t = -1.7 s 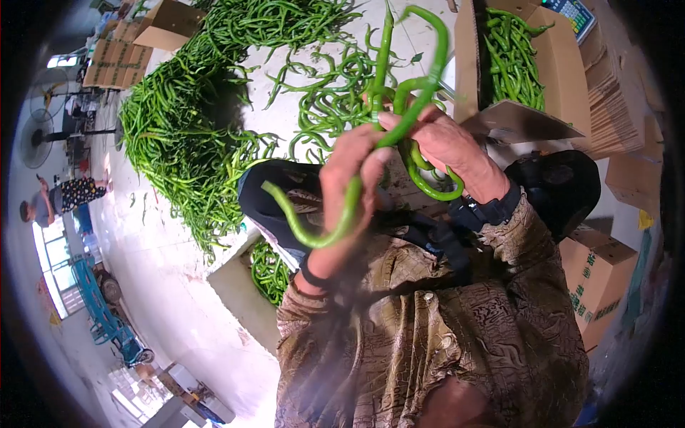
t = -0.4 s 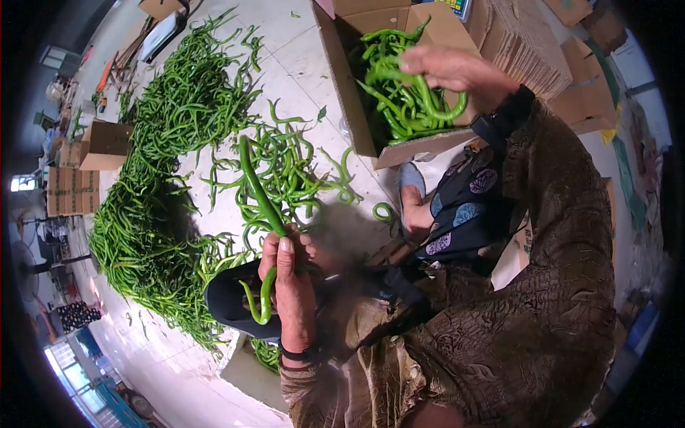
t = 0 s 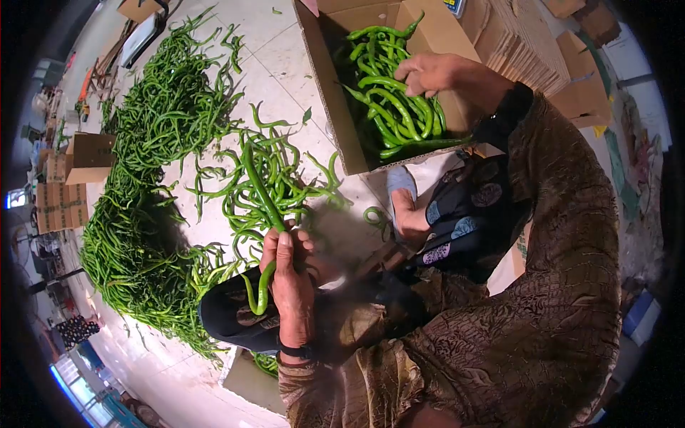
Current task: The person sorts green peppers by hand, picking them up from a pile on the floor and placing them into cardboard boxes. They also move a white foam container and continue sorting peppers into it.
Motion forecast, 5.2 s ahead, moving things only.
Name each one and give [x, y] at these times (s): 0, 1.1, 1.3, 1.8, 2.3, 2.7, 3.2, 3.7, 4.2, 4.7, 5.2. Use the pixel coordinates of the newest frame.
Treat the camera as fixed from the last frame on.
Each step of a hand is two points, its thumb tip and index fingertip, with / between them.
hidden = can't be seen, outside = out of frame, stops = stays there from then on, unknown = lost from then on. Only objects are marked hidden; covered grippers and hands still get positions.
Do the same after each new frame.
long curved green pepper: [262, 193] [315, 143] [351, 99] [388, 67] [286, 186] [289, 105] [298, 127] [383, 43] hidden hidden hidden
hooked light green pepper: [260, 305] [276, 306] [310, 300] [274, 231] [278, 206] [315, 150] [339, 169] [404, 71] hidden hidden hidden
left hand: [283, 235]/[290, 228] [302, 212]/[296, 199] [315, 194]/[308, 169] [324, 204]/[317, 186] [342, 219]/[339, 210] [290, 257]/[282, 212] [287, 209]/[297, 192] [275, 193]/[285, 178] [176, 259]/[177, 251] [256, 229]/[254, 228] [240, 224]/[238, 224]
right hand: [404, 92]/[403, 90] [417, 104]/[420, 94] [381, 111]/[371, 104] [382, 81]/[383, 90] [298, 210]/[308, 199] [301, 143]/[316, 153] [322, 154]/[328, 174] [390, 55]/[381, 64] [398, 49]/[400, 38] [349, 266]/[336, 252] [336, 198]/[350, 184]

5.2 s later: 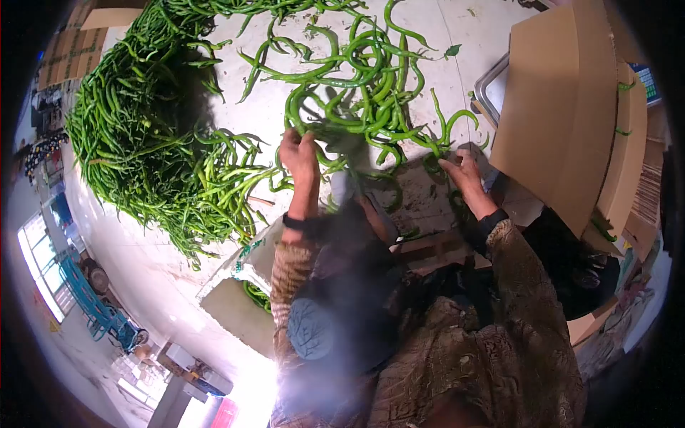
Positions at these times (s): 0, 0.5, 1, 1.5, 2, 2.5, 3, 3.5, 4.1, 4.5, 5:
tangled bunch of green peppers: [348, 102] [359, 80] [360, 87] [345, 101] [265, 186] [327, 374] [373, 293] [411, 297] [441, 299] [440, 297] [444, 320]
bent dark green pepper: hidden hidden hidden hidden [556, 147] [522, 341] [566, 334] hidden hidden hidden hidden
blemished green pepper: hidden hidden hidden hidden [464, 116] outside [459, 273] [514, 267] [567, 330] [561, 320] [561, 323]
left hand: [311, 134]/[307, 132] [366, 109]/[354, 79] [371, 121]/[357, 84] [352, 128]/[347, 98] [244, 360]/[266, 207] outside/[373, 403] [360, 374]/[399, 342] [391, 383]/[430, 319] [440, 382]/[460, 274] [437, 375]/[459, 282] [430, 379]/[471, 317]
right hand: [440, 161]/[457, 152] [425, 143]/[438, 137] [426, 130]/[433, 127] [422, 129]/[415, 120] [483, 141]/[455, 78] [538, 337]/[501, 315] unknown

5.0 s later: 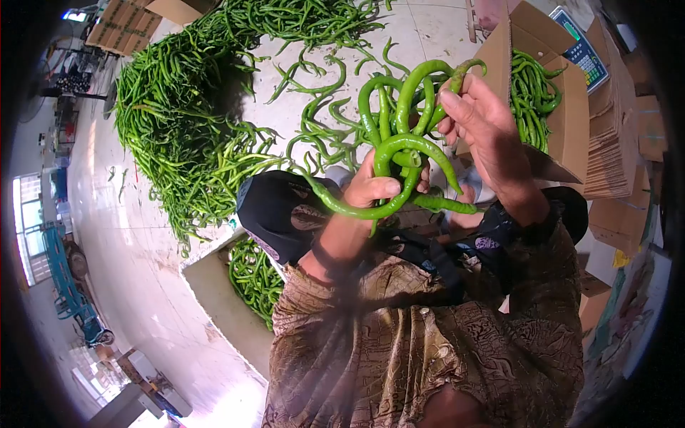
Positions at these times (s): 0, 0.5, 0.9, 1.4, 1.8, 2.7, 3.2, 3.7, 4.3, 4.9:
tangled bunch of green peppers: [401, 150] [400, 150] [406, 162] [391, 147] [372, 143] [385, 180] [405, 165] [406, 172] [387, 188] [383, 171]
blemished green pepper: [454, 86] [452, 91] [452, 112] [454, 120] [478, 110] hidden hidden hidden hidden hidden
left hand: [398, 188]/[420, 149] [408, 183]/[423, 145] [421, 166]/[412, 131] [405, 150]/[400, 131] [382, 145]/[387, 127] [413, 162]/[403, 137] [420, 173]/[416, 131] [420, 176]/[417, 129] [391, 147]/[389, 121] [370, 133]/[381, 123]
right hand: [447, 95]/[438, 93] [442, 106]/[428, 98] [423, 131]/[429, 126] [422, 132]/[431, 127] [482, 108]/[489, 101] [397, 171]/[382, 168] [436, 150]/[414, 130] [450, 141]/[450, 135] [426, 170]/[397, 163] [405, 197]/[393, 190]

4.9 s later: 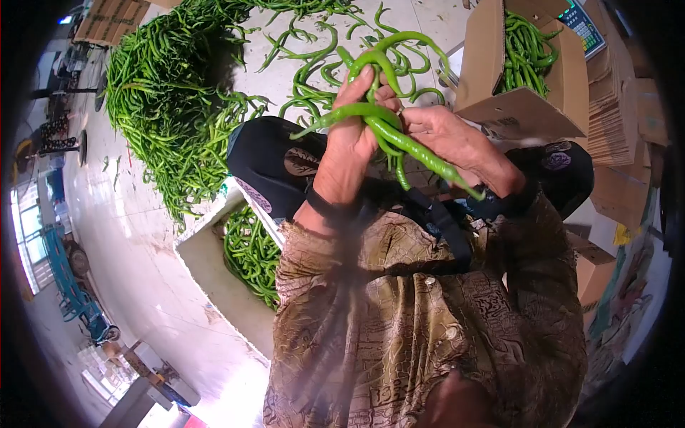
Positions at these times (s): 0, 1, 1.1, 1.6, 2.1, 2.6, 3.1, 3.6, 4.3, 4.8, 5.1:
tangled bunch of green peppers: [377, 109] [357, 90] [352, 90] [377, 88] [378, 95] [360, 94] [364, 89] [378, 104] [387, 107] [481, 44] [588, 12]
long green pepper: [412, 148] [384, 137] [374, 148] [151, 320] hidden hidden hidden hidden hidden hidden hidden
curved dark green pepper: hidden hidden hidden hidden hidden hidden hidden hidden hidden [326, 68] [351, 62]
left hand: [360, 70]/[372, 63] [381, 90]/[377, 81] [380, 90]/[376, 81] [407, 85]/[392, 57] [416, 93]/[411, 63] [390, 81]/[387, 68] [392, 87]/[382, 69] [394, 82]/[379, 48] [424, 124]/[429, 94] [347, 82]/[326, 66] [353, 76]/[350, 68]
right hand: [401, 134]/[388, 130] [395, 131]/[386, 141] [393, 143]/[387, 144] [274, 272]/[250, 219] [435, 54]/[418, 55] [447, 32]/[422, 27] [444, 47]/[416, 38] [452, 18]/[431, 11] [412, 117]/[391, 94] [488, 20]/[465, 11] unknown

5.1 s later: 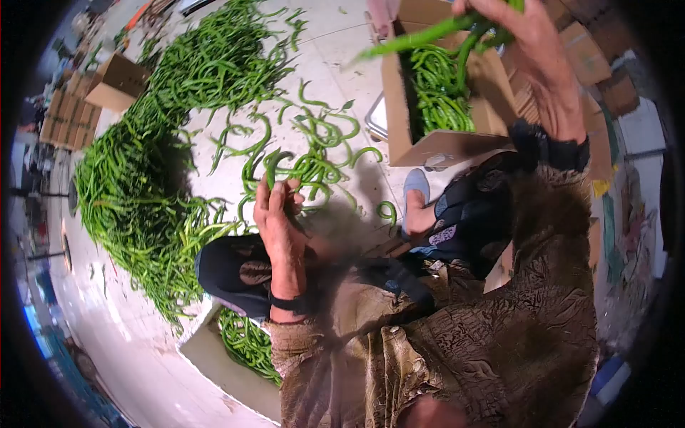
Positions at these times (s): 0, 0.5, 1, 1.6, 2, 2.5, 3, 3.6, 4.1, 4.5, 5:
tangled bunch of green peppers: [466, 27] [448, 104] [448, 104] [448, 104] [448, 104] hidden hidden hidden hidden hidden hidden
curved dark green pepper: [273, 169] [302, 160] [306, 83] hidden hidden hidden hidden hidden hidden hidden hidden
handful of green peppers: hidden hidden hidden hidden hidden hidden [269, 159] [267, 136] [292, 127] [302, 127] [270, 130]
handful of green peppers: hidden hidden hidden hidden hidden [330, 121] [330, 121] [330, 121] [333, 119] [328, 113] [310, 98]
left hand: [277, 184]/[275, 173] [297, 172]/[299, 167] [304, 110]/[308, 91] [382, 40]/[377, 38] [193, 152]/[196, 142] [285, 205]/[285, 199] [283, 177]/[283, 168] [275, 147]/[271, 148] [296, 141]/[289, 138] [302, 144]/[299, 136] [263, 143]/[261, 137]
right hand: [466, 10]/outside [467, 132]/[445, 118] [491, 100]/[485, 94] [481, 116]/[475, 109] [482, 105]/[476, 92] [350, 194]/[347, 193] [351, 142]/[344, 134] [334, 143]/[339, 137] [342, 128]/[340, 123] [341, 127]/[342, 121] [321, 99]/[319, 95]

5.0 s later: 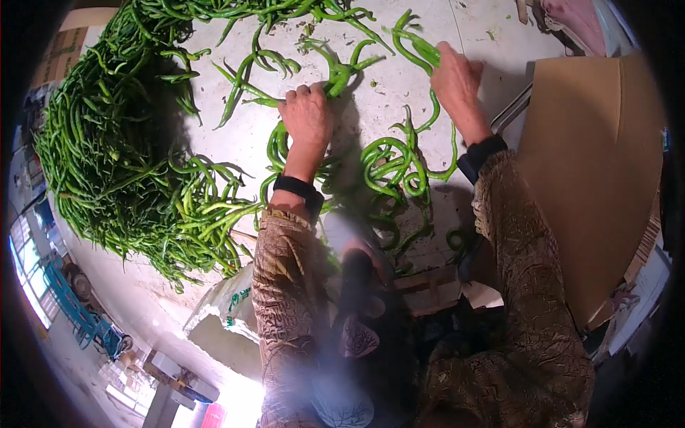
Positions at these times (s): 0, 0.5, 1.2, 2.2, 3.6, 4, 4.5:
handful of green peppers: [334, 80] [324, 87] [409, 106] hidden [438, 373] [465, 366] [476, 333]
handful of green peppers: [423, 51] [406, 50] [513, 152] [509, 336] [614, 330] hidden [606, 205]
left hand: [319, 101]/[317, 88] [331, 117]/[317, 104] [410, 130]/[406, 118] unknown
right hand: [444, 64]/[443, 54] [415, 68]/[420, 59] [508, 173]/[508, 161] [525, 364]/[538, 371] [612, 373]/[620, 355] unknown

